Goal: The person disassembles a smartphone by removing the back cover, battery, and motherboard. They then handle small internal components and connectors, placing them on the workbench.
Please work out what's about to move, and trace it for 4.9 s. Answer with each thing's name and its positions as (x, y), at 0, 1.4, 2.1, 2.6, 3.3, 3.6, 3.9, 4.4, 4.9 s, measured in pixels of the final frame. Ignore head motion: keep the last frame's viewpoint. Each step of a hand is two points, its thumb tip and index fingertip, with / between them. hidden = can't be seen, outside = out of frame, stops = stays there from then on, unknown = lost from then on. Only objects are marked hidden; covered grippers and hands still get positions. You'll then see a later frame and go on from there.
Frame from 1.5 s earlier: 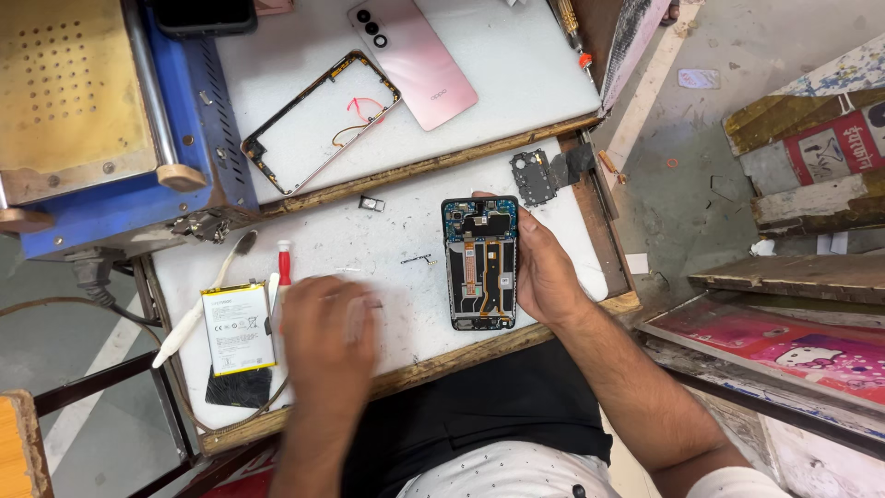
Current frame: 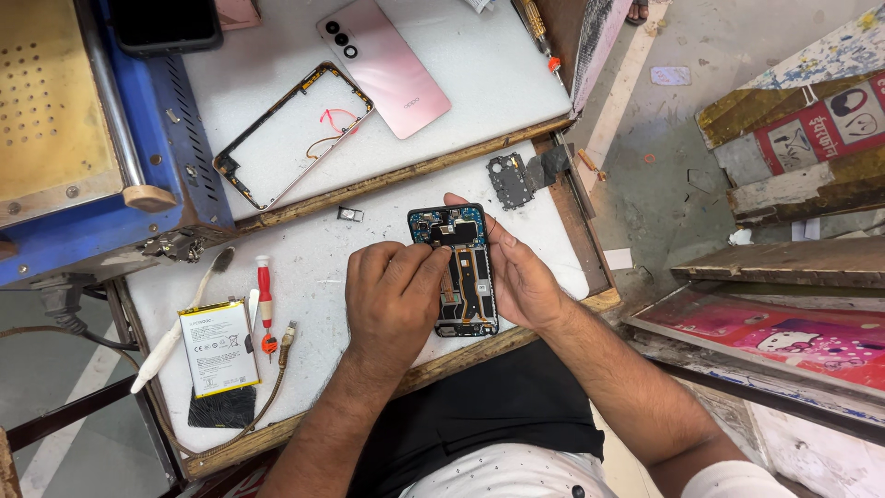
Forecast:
blue phone motherboard: (448, 228) (453, 228) (462, 234) (466, 235) (457, 238) (456, 239) (441, 238) stops
left hand: (444, 261)/(444, 246) (467, 260)/(464, 247) (439, 247)/(450, 220) (444, 252)/(447, 212) (430, 248)/(441, 218) (429, 237)/(439, 219) (376, 247)/(375, 233) (401, 276)/(399, 248) (426, 299)/(406, 249)
right hand: (505, 230)/(453, 204) (500, 233)/(454, 201) (460, 261)/(450, 213) (458, 265)/(448, 218) (456, 269)/(469, 212) (456, 268)/(469, 221) stops

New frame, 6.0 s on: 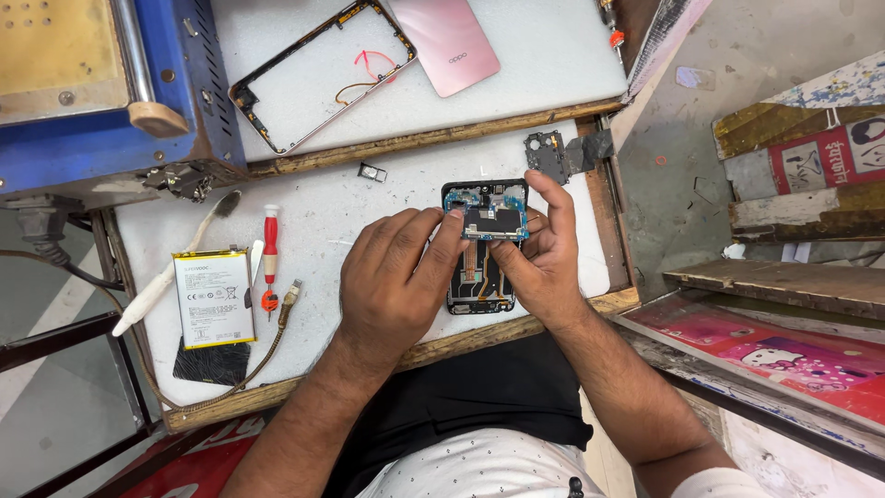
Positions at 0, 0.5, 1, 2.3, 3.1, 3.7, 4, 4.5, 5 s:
opened smartphone chassis: (483, 252) (498, 240) (495, 242) (486, 245) (489, 245) (487, 247) (488, 246) (486, 246) (495, 247)
blue phone motherboard: (487, 216) (372, 117) (376, 101) stops
left hand: (465, 245)/(453, 213) (351, 139)/(338, 128) (386, 200)/(376, 179) (440, 227)/(456, 212) (445, 223)/(451, 216) (445, 224)/(441, 219) (443, 230)/(455, 216) (436, 233)/(454, 215) (449, 247)/(421, 223)
right hand: (495, 238)/(529, 176) (506, 223)/(541, 160) (505, 225)/(533, 163) (495, 237)/(522, 172) (496, 234)/(524, 169) (494, 237)/(520, 171) (495, 235)/(523, 169) stops

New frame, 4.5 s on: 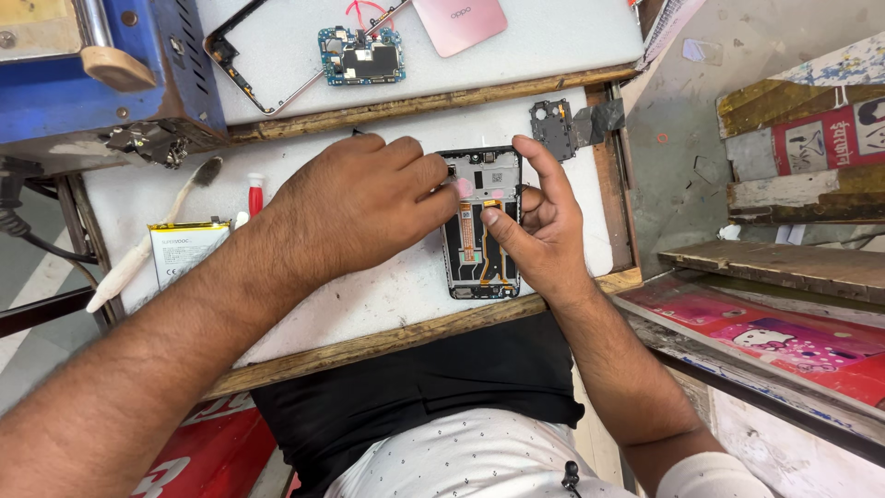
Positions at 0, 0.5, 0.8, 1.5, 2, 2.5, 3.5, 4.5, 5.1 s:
opened smartphone chassis: (480, 224) (489, 225) (484, 224) (482, 225) (482, 225) (483, 225) (503, 238) stops
left hand: (427, 209)/(447, 189) (441, 224)/(411, 197) (445, 216)/(436, 211) (438, 214)/(435, 214) (435, 216)/(435, 214) (438, 217)/(436, 213) (480, 267)/(473, 242) (395, 265)/(389, 247) (199, 279)/(189, 263)
right hand: (490, 212)/(521, 143) (497, 212)/(528, 142) (491, 213)/(527, 144) (492, 214)/(528, 145) (492, 212)/(526, 146) (493, 212)/(526, 145) (506, 216)/(516, 132) (507, 213)/(526, 131) (515, 216)/(521, 141)

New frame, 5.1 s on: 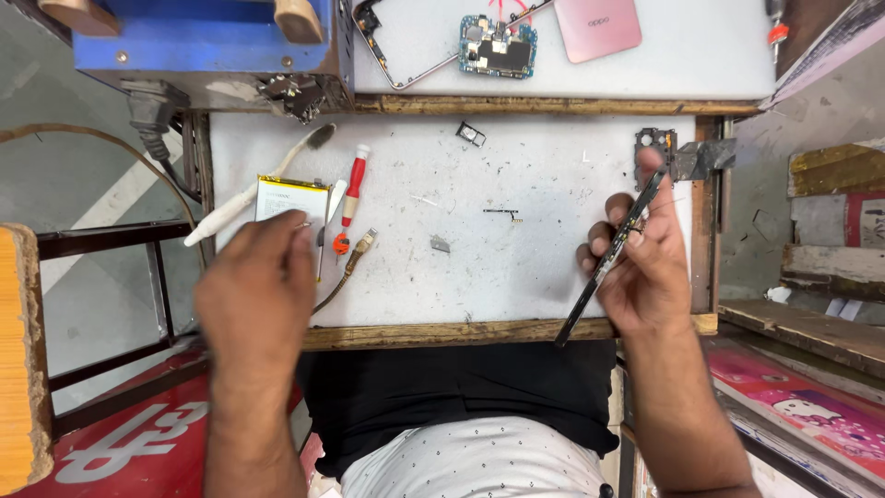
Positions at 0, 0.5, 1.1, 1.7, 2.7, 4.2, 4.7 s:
opened smartphone chassis: (611, 257) (594, 271) (600, 275) (608, 266) (613, 262) (610, 282) (611, 287)
flat metal tweezers: (330, 212) (347, 188) (431, 247) (564, 340) (578, 330) hidden (458, 259)
left hand: (303, 234)/(297, 216) (350, 203)/(325, 196) (379, 255)/(376, 236) (594, 340)/(602, 315) (596, 327)/(609, 305) (432, 255)/(442, 235) (529, 294)/(528, 275)
right hand: (632, 236)/(645, 162) (614, 253)/(619, 183) (626, 257)/(630, 188) (624, 258)/(633, 189) (634, 251)/(633, 192) (638, 261)/(632, 193) (636, 274)/(637, 199)

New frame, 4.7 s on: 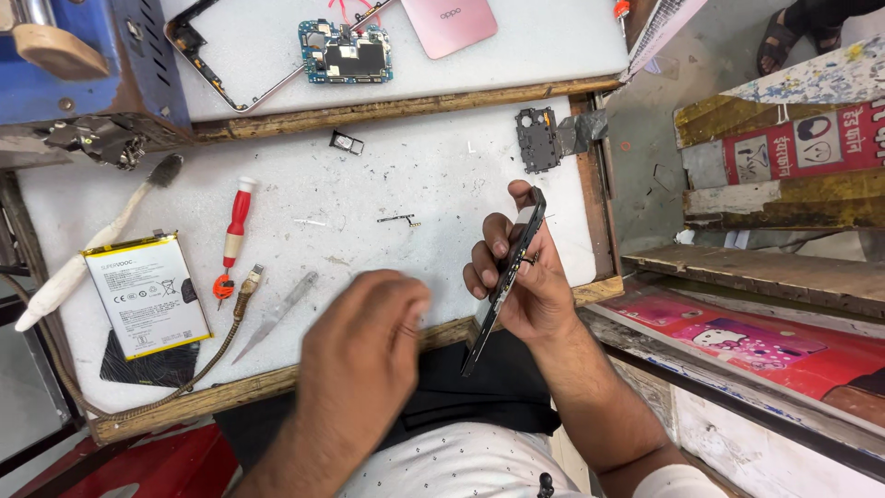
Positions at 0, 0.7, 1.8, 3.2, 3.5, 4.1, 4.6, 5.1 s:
opened smartphone chassis: (505, 281) (499, 282) (512, 279) (519, 277) (502, 276) (490, 274) (481, 266) (516, 217)
thin black button flex cable: hidden (486, 284) (479, 272) (474, 266) (470, 264) (462, 260) (414, 255) (380, 275)
left hand: (424, 308)/(417, 290) (478, 299)/(465, 294) (477, 290)/(463, 286) (473, 278)/(461, 287) (383, 279)/(372, 267) (461, 282)/(447, 267) (403, 274)/(393, 265) (367, 300)/(371, 292)
right hand: (522, 265)/(515, 188) (509, 268)/(530, 240) (506, 266)/(529, 241) (510, 264)/(535, 234) (511, 257)/(516, 230) (486, 255)/(506, 199) (478, 241)/(493, 191) (497, 191)/(544, 104)

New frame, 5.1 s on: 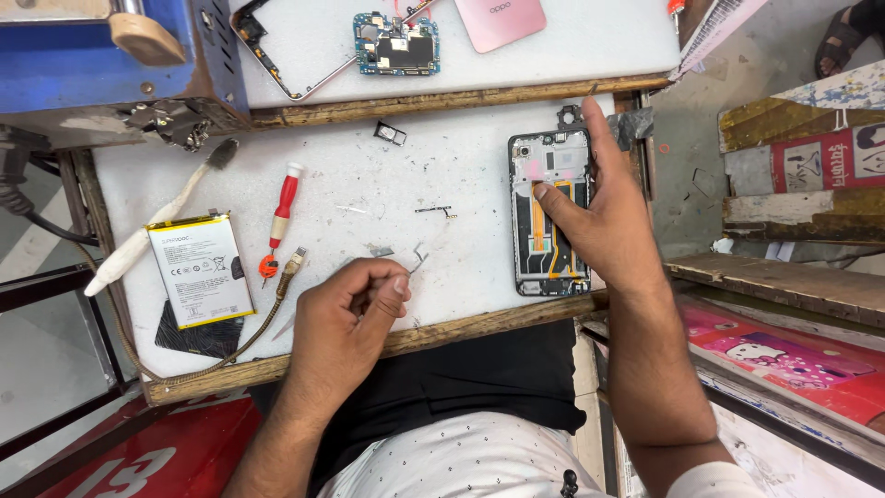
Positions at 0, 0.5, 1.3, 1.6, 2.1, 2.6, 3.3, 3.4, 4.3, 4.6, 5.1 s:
thin black button flex cable: (416, 261) (433, 278) (463, 318) (462, 320) (469, 313) (496, 285) (483, 274) (482, 273) (486, 271) (483, 272) (474, 280)
thin black button flex cable: (434, 209) (434, 209) (434, 209) (434, 209) (434, 209) (434, 209) (453, 214) (452, 215) (447, 226) (447, 247) (447, 284)
left hand: (403, 285)/(407, 278) (412, 297)/(413, 278) (443, 328)/(446, 313) (437, 327)/(437, 312) (463, 332)/(462, 315) (457, 293)/(456, 279) (440, 223)/(436, 206) (440, 226)/(433, 213) (415, 228)/(443, 197) (432, 232)/(444, 218) (445, 300)/(432, 271)
right hand: (535, 185)/(588, 100) (544, 225)/(562, 192) (487, 314)/(466, 319) (490, 313)/(466, 320) (479, 325)/(481, 311) (496, 296)/(490, 292) (490, 291)/(477, 259) (491, 291)/(479, 250) (496, 287)/(496, 241) (494, 289)/(496, 240) (485, 298)/(485, 246)

